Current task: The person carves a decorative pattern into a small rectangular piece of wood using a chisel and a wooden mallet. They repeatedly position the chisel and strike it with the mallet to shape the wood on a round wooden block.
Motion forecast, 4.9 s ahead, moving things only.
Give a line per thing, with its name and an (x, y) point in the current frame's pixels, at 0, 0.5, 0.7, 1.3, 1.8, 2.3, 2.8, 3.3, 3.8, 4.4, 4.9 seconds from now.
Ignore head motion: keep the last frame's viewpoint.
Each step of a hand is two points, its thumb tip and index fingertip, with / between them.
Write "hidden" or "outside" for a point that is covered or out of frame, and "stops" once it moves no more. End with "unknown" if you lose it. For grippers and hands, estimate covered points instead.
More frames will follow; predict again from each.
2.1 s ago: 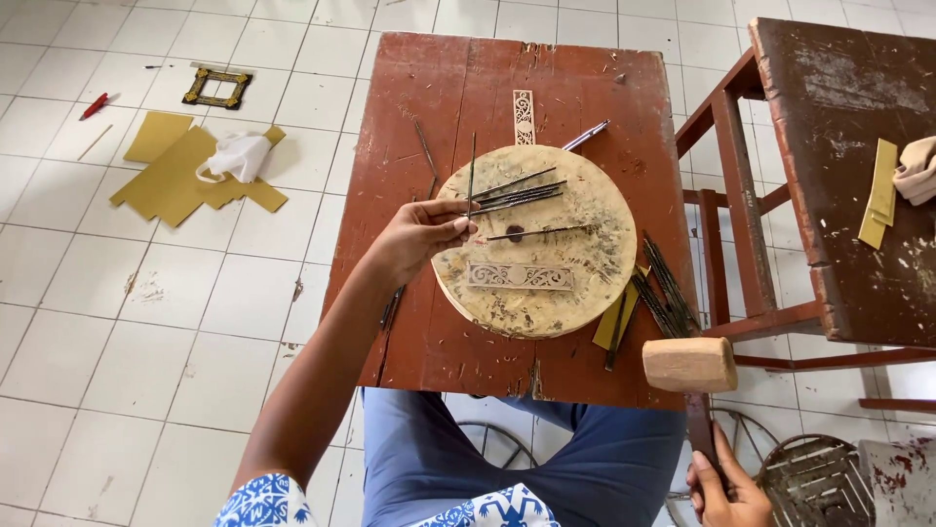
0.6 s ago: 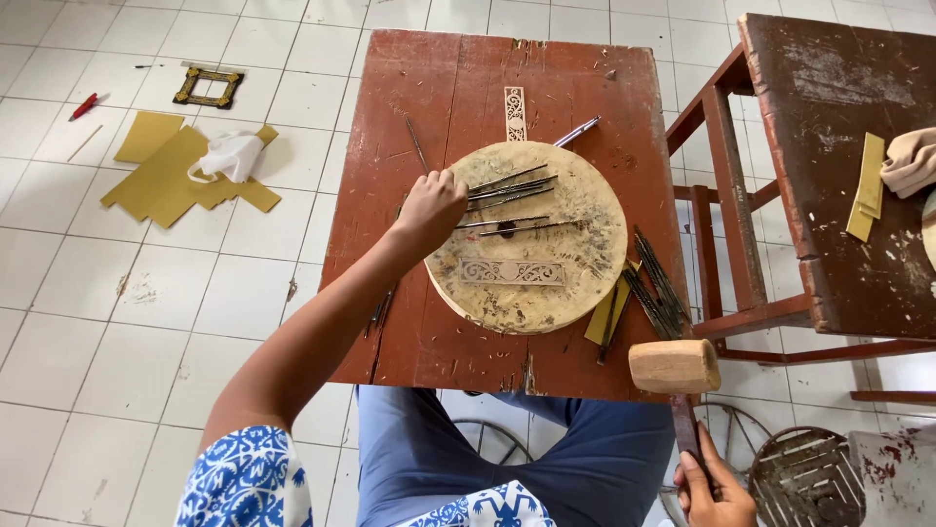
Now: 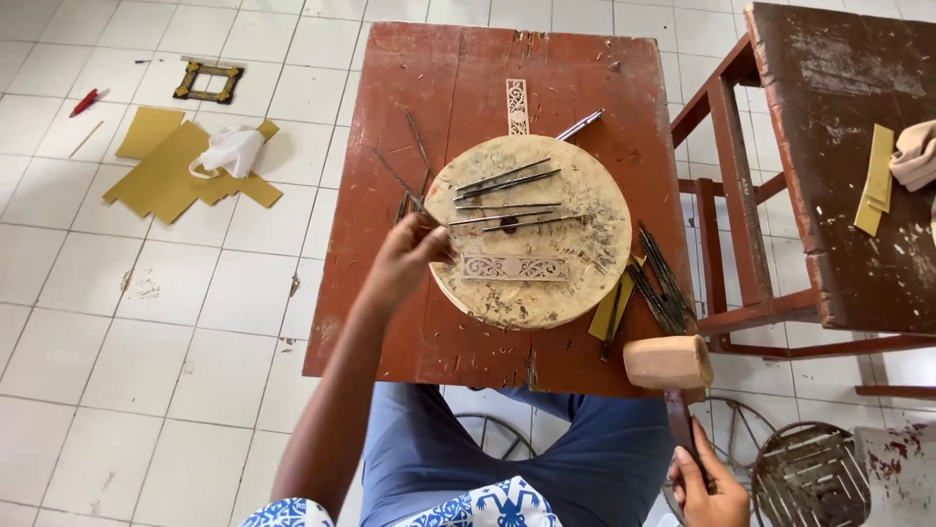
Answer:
wooden mallet: (671, 381) (665, 389) (669, 388) (667, 390) (666, 386) (677, 308) (580, 211) (568, 191) (549, 200) (566, 205) (618, 219)
thin metal chisel: (405, 189) (468, 224) (475, 218) (489, 215) (505, 219) (514, 235) (501, 232) (499, 234) (472, 241) (500, 243) (474, 230)
left hand: (444, 233)/(447, 235) (485, 261)/(488, 262) (481, 261)/(484, 261) (482, 255)/(489, 252) (488, 255)/(494, 253) (491, 258)/(499, 257) (487, 257)/(493, 259) (484, 268)/(493, 258) (478, 268)/(485, 260) (484, 264)/(489, 257) (483, 267)/(480, 261)
right hand: (681, 450)/(697, 420) (675, 457)/(692, 428) (677, 459)/(695, 429) (674, 460)/(692, 429) (675, 457)/(691, 424) (684, 398)/(706, 353) (634, 296)/(633, 245) (628, 280)/(612, 231) (613, 290)/(593, 240) (625, 302)/(606, 253) (654, 313)/(658, 266)

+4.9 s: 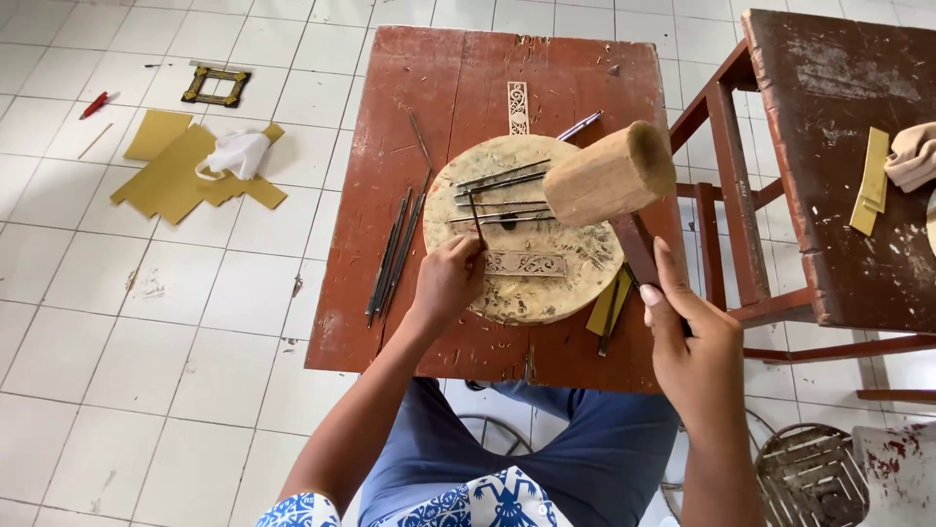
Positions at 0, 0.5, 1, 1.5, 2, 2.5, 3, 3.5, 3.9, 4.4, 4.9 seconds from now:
wooden mallet: (617, 203) (609, 214) (614, 219) (614, 222) (608, 221) (545, 190) (538, 195) (625, 190) (610, 201) (620, 209) (623, 217)
thin metal chisel: (477, 221) (473, 210) (471, 209) (473, 212) (473, 213) (482, 225) (488, 233) (457, 204) (464, 214) (456, 203) (469, 223)
left hand: (485, 257)/(482, 252) (477, 246)/(480, 238) (480, 251)/(480, 246) (481, 253)/(478, 247) (479, 253)/(480, 247) (480, 254)/(485, 246) (483, 252)/(488, 248) (479, 247)/(478, 242) (481, 250)/(478, 242) (479, 236)/(478, 234) (482, 242)/(484, 233)
right hand: (652, 295)/(656, 249) (645, 298)/(648, 254) (651, 304)/(654, 260) (650, 305)/(653, 263) (646, 303)/(648, 261) (600, 276)/(585, 229) (598, 271)/(574, 225) (657, 285)/(663, 234) (644, 290)/(650, 246) (654, 296)/(659, 253) (655, 299)/(660, 258)

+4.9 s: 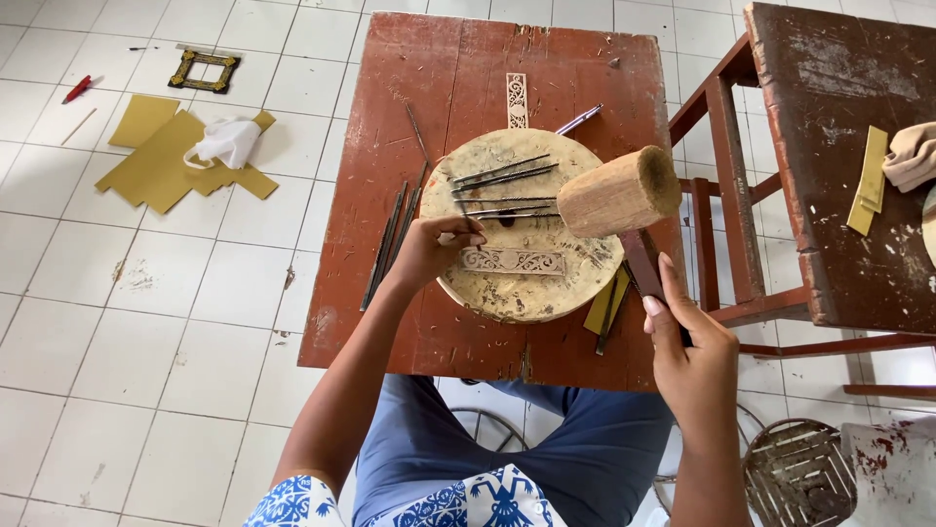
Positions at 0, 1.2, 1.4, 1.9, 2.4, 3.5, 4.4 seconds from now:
wooden mallet: (626, 218) (620, 226) (608, 220) (538, 153) (546, 179) (569, 199) (542, 183)
thin metal chisel: (467, 220) (463, 202) (465, 203) (483, 212) (494, 235) (479, 206) (488, 224)
left hand: (480, 239)/(482, 231) (483, 247)/(485, 231) (484, 248)/(487, 233) (485, 248)/(491, 238) (484, 256)/(496, 248) (483, 248)/(487, 236) (485, 250)/(491, 236)
right hand: (656, 302)/(663, 260) (652, 307)/(657, 268) (644, 302)/(647, 262) (604, 234)/(584, 185) (606, 265)/(589, 220) (612, 284)/(609, 238) (599, 267)/(585, 216)

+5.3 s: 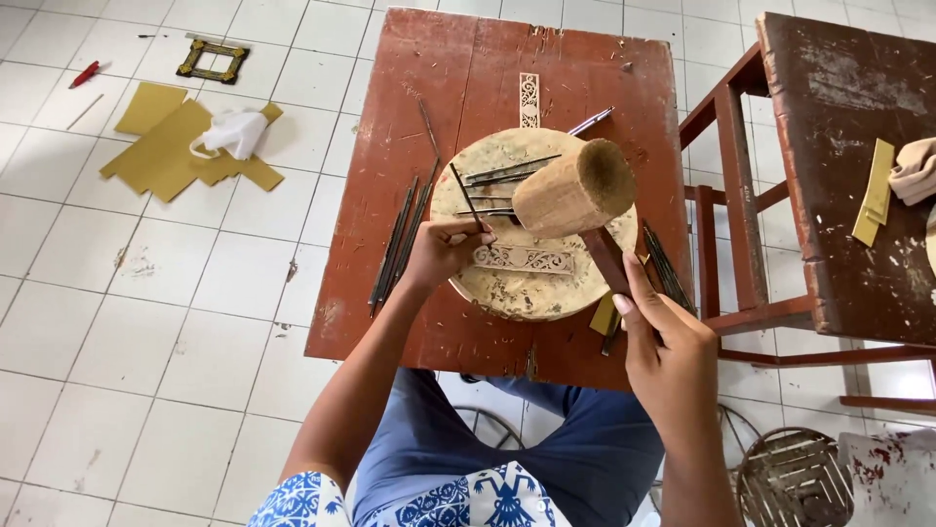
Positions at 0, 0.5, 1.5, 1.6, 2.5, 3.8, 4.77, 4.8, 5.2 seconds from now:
wooden mallet: (585, 215) (584, 226) (592, 232) (592, 233) (601, 238) (648, 271) (701, 324) (701, 324) (693, 328)
thin metal chisel: (468, 201) (478, 213) (481, 222) (483, 224) (492, 209) (430, 152) (552, 193) (551, 192) hidden
left hand: (491, 239)/(491, 232) (494, 245)/(494, 238) (500, 252)/(496, 248) (498, 254)/(494, 250) (472, 245)/(484, 248) (451, 205)/(419, 166) (531, 192)/(531, 193) (530, 192)/(531, 193) (487, 175)/(498, 173)
right hand: (621, 305)/(628, 259) (620, 311)/(624, 266) (626, 315)/(632, 270) (627, 317)/(633, 272) (632, 323)/(642, 276) (644, 354)/(669, 312) (673, 385)/(701, 352) (673, 386)/(701, 353) (667, 390)/(693, 359)

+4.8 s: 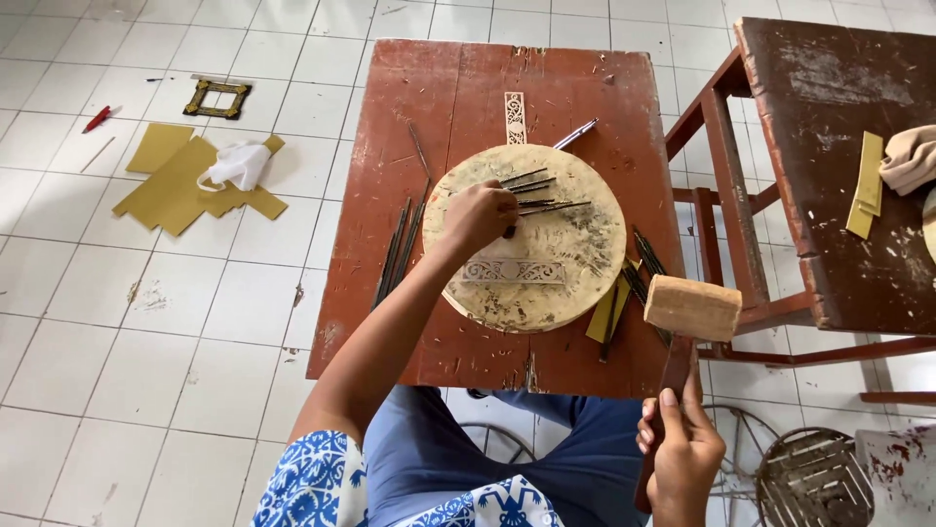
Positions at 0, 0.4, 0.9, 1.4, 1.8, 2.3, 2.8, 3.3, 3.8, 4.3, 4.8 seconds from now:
wooden mallet: (687, 328) (681, 333) (691, 343) (684, 343) (676, 347) (674, 349) (674, 351) (677, 351) (677, 349) (673, 351) (668, 367)
thin metal chisel: hidden (506, 194) (476, 154) (447, 175) (466, 207) (471, 218) (469, 221) (498, 224) (472, 215) (447, 210) (455, 208)
left hand: (516, 208)/(517, 208) (474, 193)/(485, 190) (473, 169)/(474, 165) (464, 215)/(461, 210) (475, 245)/(473, 238) (481, 252)/(476, 244) (478, 253)/(478, 245) (487, 255)/(488, 251) (479, 254)/(475, 244) (471, 252)/(465, 243) (473, 251)/(469, 238)
right hand: (663, 392)/(691, 357) (659, 396)/(684, 364) (668, 404)/(690, 372) (661, 405)/(686, 376) (655, 409)/(675, 380) (655, 413)/(675, 382) (654, 413)/(676, 384) (657, 414)/(679, 385) (657, 412)/(678, 381) (653, 412)/(672, 381) (649, 427)/(670, 401)

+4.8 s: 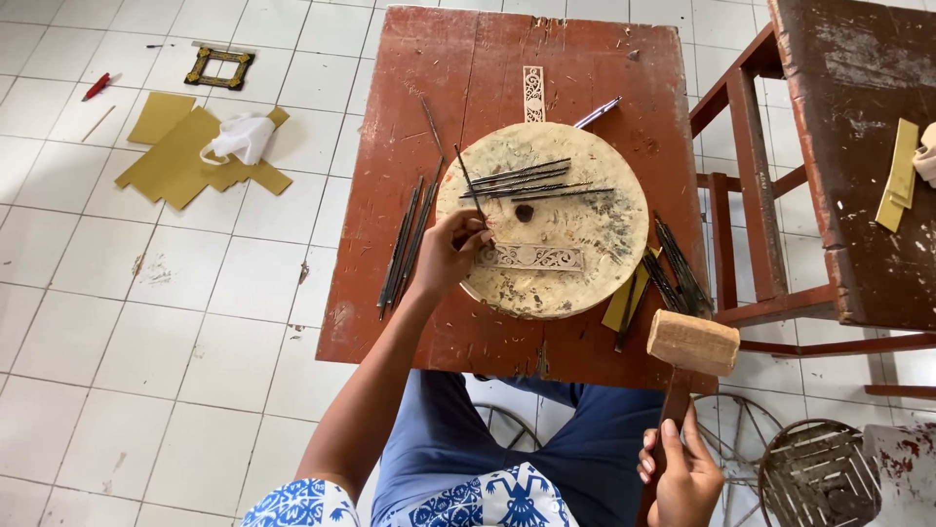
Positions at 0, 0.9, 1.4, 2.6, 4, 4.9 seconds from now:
wooden mallet: (687, 362) (653, 396) (648, 389) (643, 385) (651, 378) (561, 182)
thin metal chisel: (471, 190) (472, 186) (467, 183) (471, 184) (501, 197) (506, 223)
right hand: (665, 422)/(687, 396) (636, 453)/(650, 424) (632, 442)/(647, 416) (631, 435)/(645, 402) (641, 431)/(662, 411) (613, 260)/(604, 205)

